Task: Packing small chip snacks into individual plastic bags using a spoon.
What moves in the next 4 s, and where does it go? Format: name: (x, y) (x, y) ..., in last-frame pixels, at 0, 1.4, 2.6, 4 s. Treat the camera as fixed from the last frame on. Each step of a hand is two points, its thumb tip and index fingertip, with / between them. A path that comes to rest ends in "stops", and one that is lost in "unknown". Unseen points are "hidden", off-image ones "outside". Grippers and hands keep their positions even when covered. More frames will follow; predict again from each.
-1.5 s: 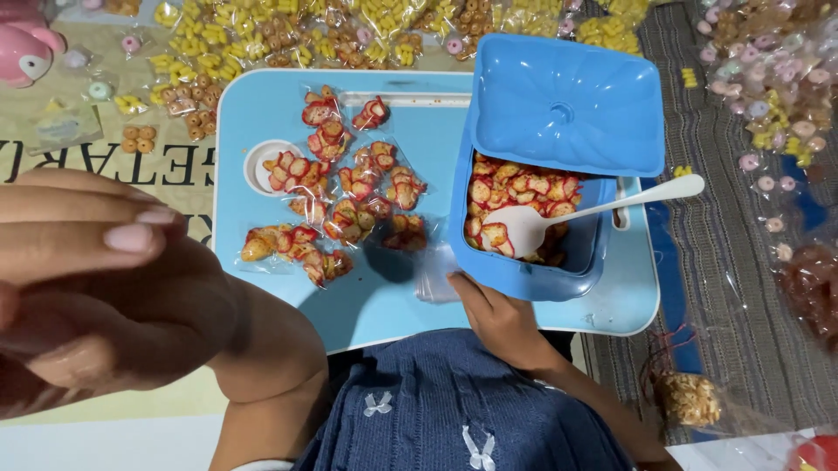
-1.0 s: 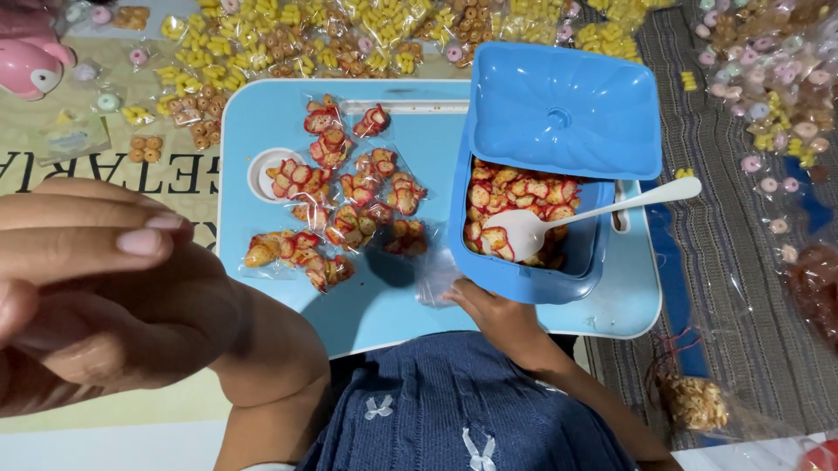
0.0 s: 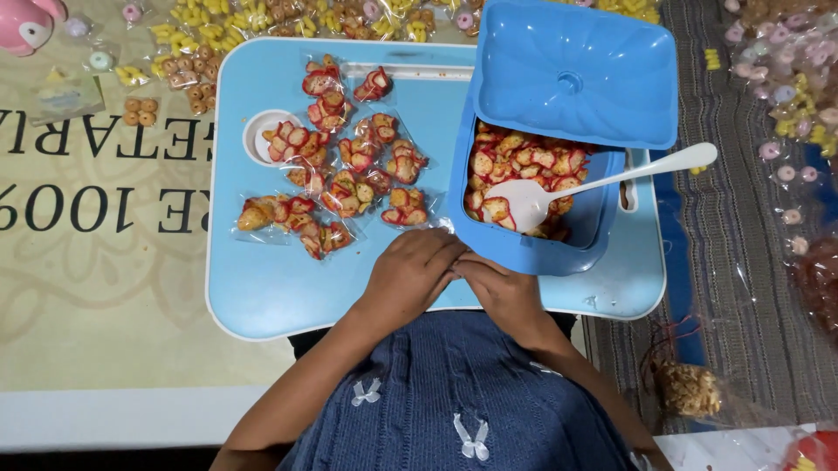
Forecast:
left hand: (459, 267)/(463, 244) (215, 224)/(207, 217) (461, 297)/(458, 241) (456, 269)/(458, 243)
right hand: (463, 267)/(450, 261) (664, 252)/(662, 252) (659, 259)/(665, 244) (680, 231)/(685, 219)

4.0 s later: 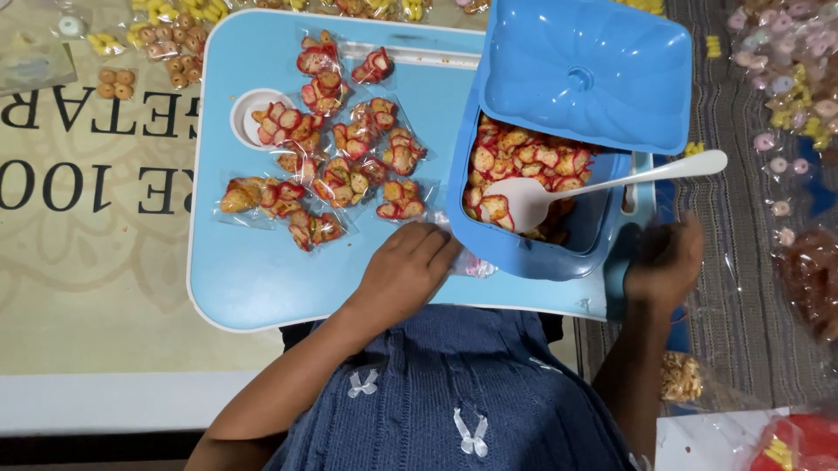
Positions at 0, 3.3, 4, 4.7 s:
light blue lap table: (426, 170) (438, 183) stops
small clear self-sealing bag: hidden hidden (596, 167) (544, 192)
left hand: (451, 261)/(455, 235) (630, 368)/(663, 175) (554, 180)/(536, 163) (520, 189)/(517, 195)
right hand: (676, 227)/(681, 215) (749, 186)/(737, 192) (643, 162)/(745, 61) (554, 201)/(577, 133)

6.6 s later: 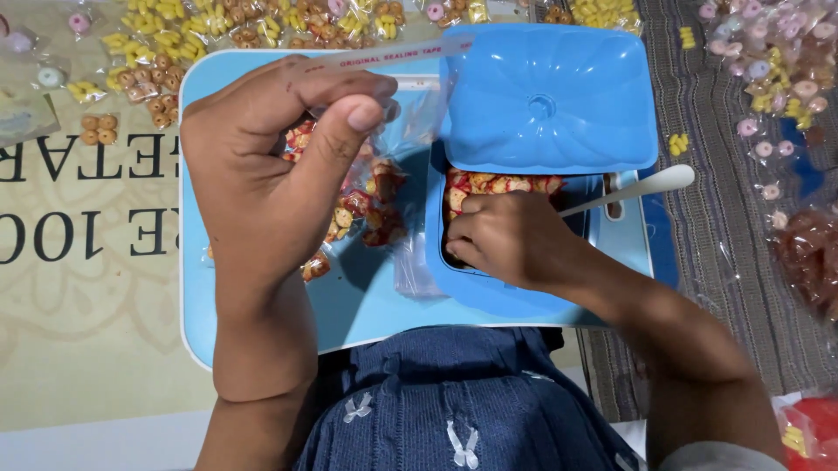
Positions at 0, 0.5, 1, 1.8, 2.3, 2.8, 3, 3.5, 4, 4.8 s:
white plastic spoon: (583, 207) (583, 207) (583, 207) (575, 214) (588, 264) (525, 275) (570, 307) (554, 308) (570, 303) (538, 253)
small clear self-sealing bag: (406, 94) (404, 95) (393, 97) (396, 112) (395, 106) (392, 110) (393, 105) (391, 103) (393, 102) (466, 245)
left hand: (382, 108)/(385, 89) (383, 115)/(385, 97) (364, 119)/(359, 96) (384, 122)/(379, 114) (378, 112)/(372, 111) (376, 116)/(372, 109) (373, 114)/(370, 108) (372, 113)/(367, 100) (379, 112)/(370, 105) (440, 250)/(441, 250)
right hand: (456, 244)/(458, 241) (528, 371)/(546, 356) (671, 433)/(664, 432) (677, 187)/(727, 144) (621, 369)/(630, 358) (534, 384)/(535, 347) (602, 427)/(590, 386) (564, 408)/(556, 381) (590, 390)/(588, 387) (497, 294)/(521, 210)

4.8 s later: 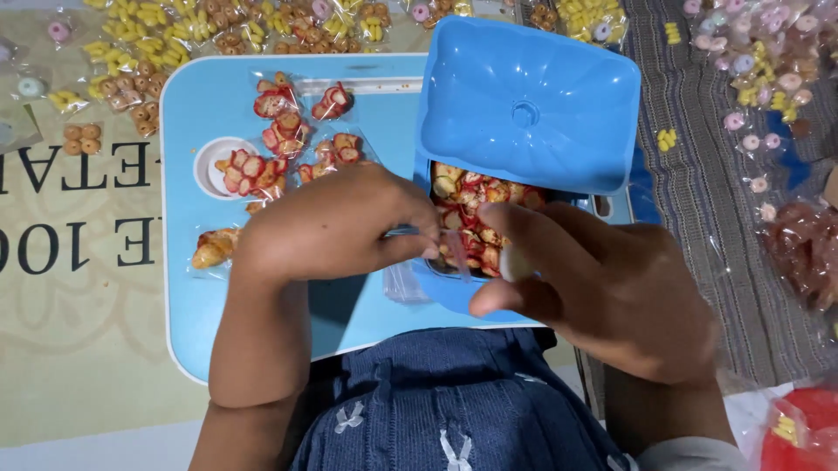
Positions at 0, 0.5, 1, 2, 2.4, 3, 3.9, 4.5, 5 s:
white plastic spoon: (513, 259) (577, 234) (612, 245) (606, 257) (569, 256) (614, 249) (678, 246) (663, 235) (680, 205)
small clear self-sealing bag: (448, 249) (453, 245) (458, 245) (451, 242) (450, 240) (434, 163) (465, 179) (471, 184) (467, 189)
left hand: (422, 255)/(424, 254) (426, 243)/(421, 249) (429, 245)/(430, 251) (425, 241)/(421, 250) (427, 240)/(425, 248) (428, 168)/(414, 170) (444, 178)/(463, 115) (463, 188)/(487, 124) (470, 176)/(461, 166)
right hand: (477, 299)/(501, 213) (657, 216)/(627, 201) (762, 260)/(708, 223) (759, 292)/(705, 250) (675, 285)/(667, 261) (767, 293)/(722, 252) outside/(829, 246) outside/(792, 275) (824, 310)/(793, 274)

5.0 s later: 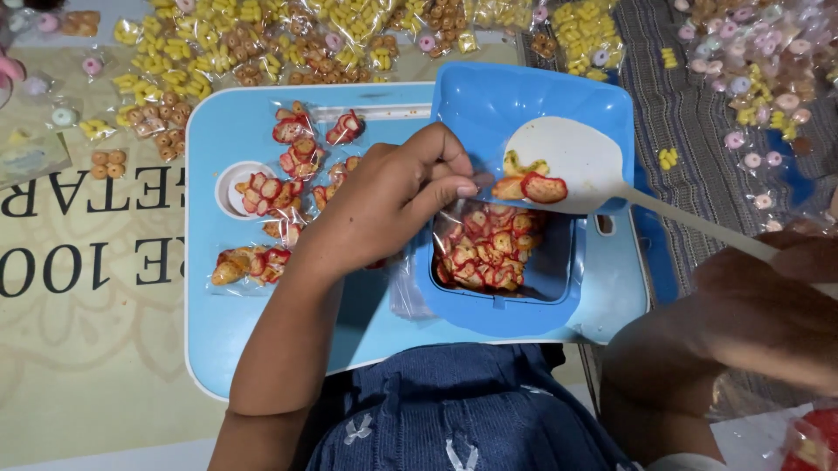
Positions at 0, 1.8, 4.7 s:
white plastic spoon: (674, 213) (687, 290) (698, 250)
small clear self-sealing bag: (469, 203) (410, 97) (483, 225)
left hand: (471, 191)/(463, 182) (372, 105)/(355, 109) (466, 215)/(450, 202)
right hand: (821, 312)/(788, 278) (781, 413)/(783, 316) (828, 400)/outside

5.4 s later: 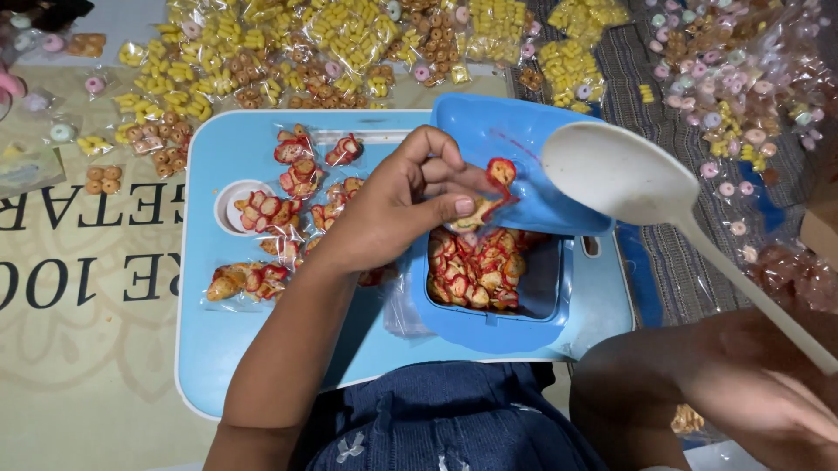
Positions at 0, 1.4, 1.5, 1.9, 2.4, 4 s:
white plastic spoon: hidden (568, 291) (573, 282) (559, 289) (569, 264) (636, 322)
small clear self-sealing bag: (484, 194) (424, 107) (433, 109) (425, 106) (435, 110) (471, 129)
left hand: (466, 207)/(455, 173) (414, 128)/(413, 77) (433, 140)/(423, 79) (449, 158)/(430, 84) (454, 160)/(436, 82) (484, 188)/(475, 105)

